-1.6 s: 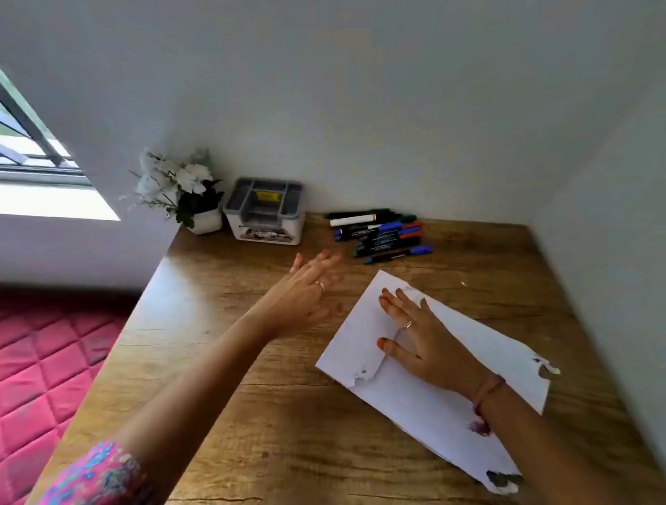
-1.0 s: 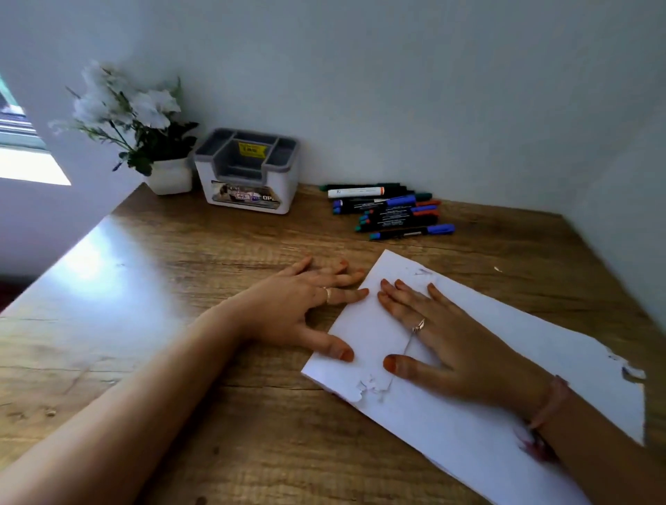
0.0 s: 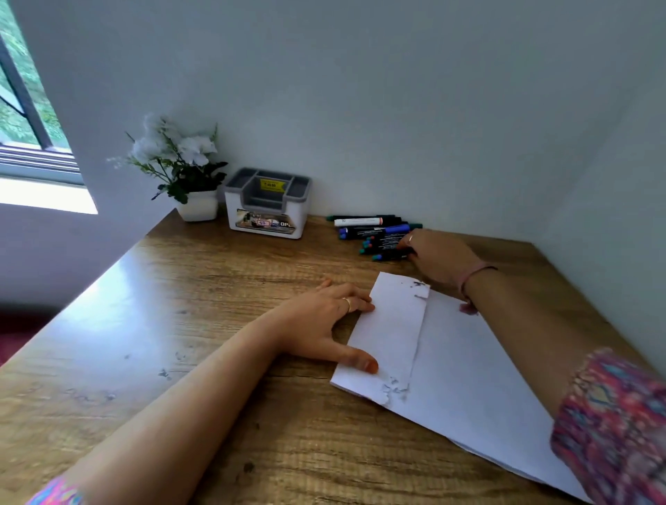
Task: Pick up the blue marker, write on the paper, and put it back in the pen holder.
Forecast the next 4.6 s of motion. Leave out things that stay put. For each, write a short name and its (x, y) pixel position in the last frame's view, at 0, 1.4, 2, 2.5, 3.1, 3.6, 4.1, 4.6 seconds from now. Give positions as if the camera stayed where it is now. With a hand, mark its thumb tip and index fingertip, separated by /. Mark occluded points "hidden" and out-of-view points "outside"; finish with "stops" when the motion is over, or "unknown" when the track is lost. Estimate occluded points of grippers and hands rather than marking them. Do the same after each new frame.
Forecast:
blue marker: (393, 255) (421, 245) (417, 301) (394, 321) (393, 325) (393, 322) (392, 321) (393, 315)
left hand: (375, 361)/(377, 300) (388, 275)/(395, 293) (360, 362)/(361, 327) (348, 367)/(366, 311) (346, 363)/(370, 312) (345, 362)/(368, 313) (349, 352)/(368, 314) (350, 353)/(367, 314)
right hand: (412, 247)/(397, 244) (389, 264)/(375, 262) (379, 321)/(362, 321) (358, 364)/(354, 360) (360, 371)/(353, 368) (361, 368)/(355, 367) (358, 363)/(352, 360) (354, 358)/(355, 353)

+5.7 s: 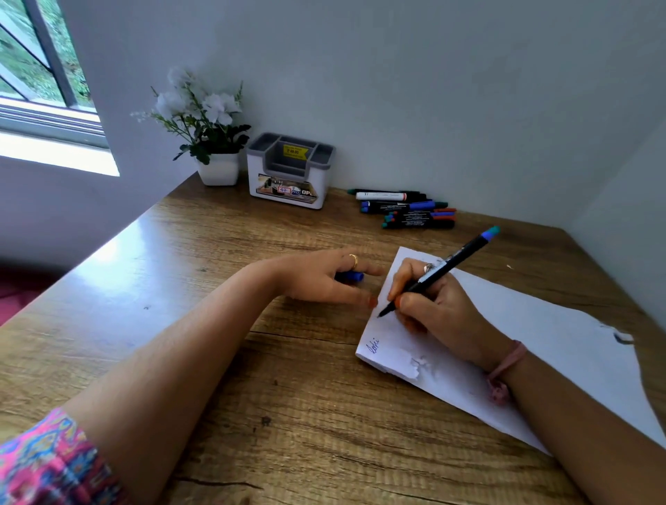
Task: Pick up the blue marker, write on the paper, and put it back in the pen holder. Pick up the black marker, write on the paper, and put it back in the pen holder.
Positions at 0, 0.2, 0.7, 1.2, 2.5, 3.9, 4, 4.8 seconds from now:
blue marker: (440, 271) (463, 265) (429, 271) (415, 271) (261, 72) (265, 112) stops
left hand: (373, 296)/(387, 268) (357, 258)/(378, 245) (360, 258)/(382, 243) (368, 269)/(379, 253) (261, 30)/(243, 5) (302, 97)/(287, 63) (331, 101)/(323, 73) (400, 205)/(398, 198)
right hand: (397, 301)/(394, 298) (416, 267)/(405, 266) (405, 263)/(411, 261) (394, 273)/(394, 255) (384, 285)/(382, 271) (381, 283)/(384, 284) (385, 277)/(380, 271) (395, 278)/(390, 268)

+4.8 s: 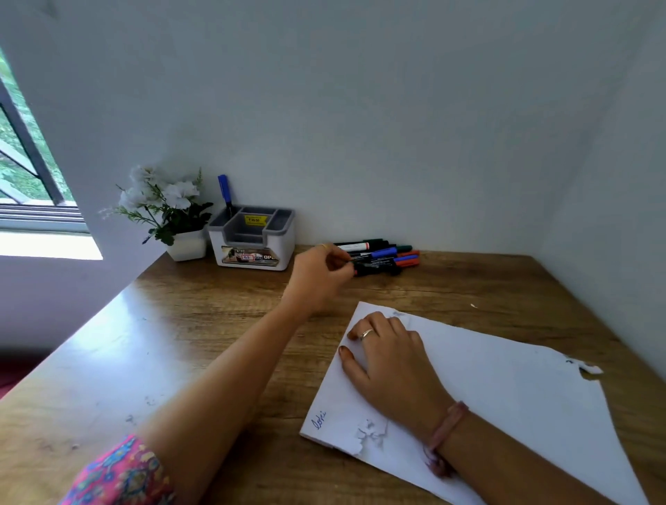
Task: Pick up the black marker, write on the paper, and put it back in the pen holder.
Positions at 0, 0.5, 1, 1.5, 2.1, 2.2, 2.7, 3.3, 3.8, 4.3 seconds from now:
black marker: (373, 270) (314, 293) (345, 321) (388, 282) (399, 284) (395, 290) (377, 340) (366, 347) stops
left hand: (350, 264)/(349, 257) (279, 248)/(280, 241) (320, 266)/(322, 257) (366, 311)/(382, 334) (334, 316)/(335, 322) (329, 344)/(337, 330) (334, 371)/(348, 337) (333, 376)/(348, 336) stops
right hand: (340, 344)/(346, 329) (345, 337)/(350, 320) (327, 325)/(329, 327) (356, 301)/(349, 314) (381, 283)/(371, 292) (371, 295)/(368, 299) (341, 386)/(331, 377) (332, 394)/(329, 391) stops

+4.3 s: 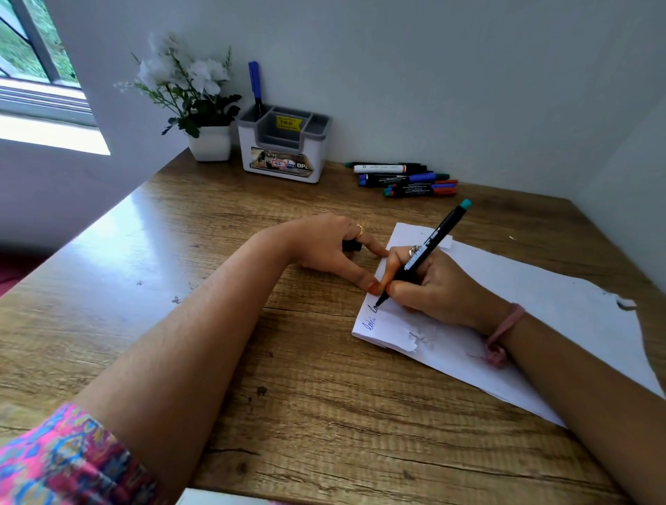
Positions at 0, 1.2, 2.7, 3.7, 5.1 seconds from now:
black marker: (424, 252) (425, 247) (419, 243) (333, 164) (250, 89)
left hand: (379, 282)/(390, 249) (382, 277)/(390, 249) (407, 271)/(409, 215) (320, 155)/(324, 154) (253, 73)/(238, 61)
right hand: (383, 290)/(382, 290) (385, 281)/(383, 282) (389, 250)/(387, 227) (400, 249)/(410, 252) (392, 249)/(397, 257)

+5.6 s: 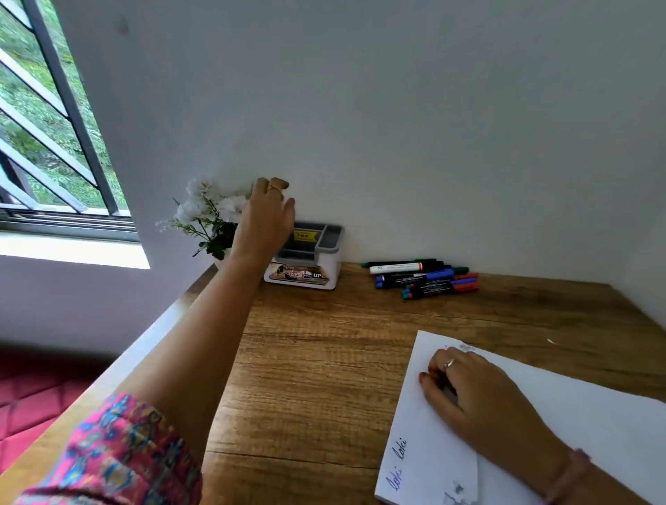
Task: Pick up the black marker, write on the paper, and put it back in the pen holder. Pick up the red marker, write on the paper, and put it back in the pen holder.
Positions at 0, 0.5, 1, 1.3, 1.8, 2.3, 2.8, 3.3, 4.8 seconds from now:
red marker: (441, 292) (441, 292) (438, 296) (392, 293) (367, 310) (430, 350) (472, 312) (475, 309) (454, 368)
left hand: (290, 197)/(283, 184) (421, 288)/(418, 277) (412, 299)/(404, 291) (378, 273)/(372, 276) (350, 263)/(348, 265) (420, 302)/(424, 314) (455, 339)/(465, 394) (453, 339)/(445, 369) (411, 414)/(418, 375)
right hand: (417, 373)/(428, 384) (423, 372)/(435, 381) (425, 371)/(433, 376) (426, 371)/(438, 381) (424, 368)/(433, 373) (416, 359)/(405, 361) (437, 337)/(423, 342) (437, 333)/(422, 331) (420, 423)/(417, 422)

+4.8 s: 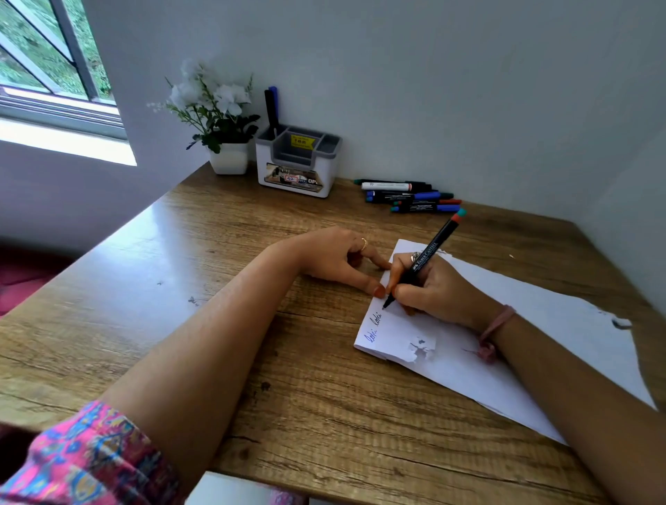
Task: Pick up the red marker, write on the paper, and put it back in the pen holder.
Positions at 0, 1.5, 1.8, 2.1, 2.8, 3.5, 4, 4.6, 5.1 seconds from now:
red marker: (426, 257) (427, 250) (428, 250) (428, 250) (437, 256) (414, 258) (416, 259) (311, 170) (251, 81)
left hand: (384, 289)/(394, 264) (385, 280)/(392, 264) (384, 280)/(393, 265) (384, 280)/(392, 263) (363, 248)/(374, 233) (367, 256)/(379, 241) (372, 254)/(381, 234) (291, 144)/(276, 131) (240, 45)/(224, 23)
right hand: (392, 292)/(389, 291) (391, 282)/(393, 284) (392, 280)/(392, 281) (387, 281)/(390, 283) (411, 244)/(400, 242) (387, 262)/(384, 245) (387, 261)/(384, 240) (389, 267)/(403, 281) (385, 264)/(394, 276)

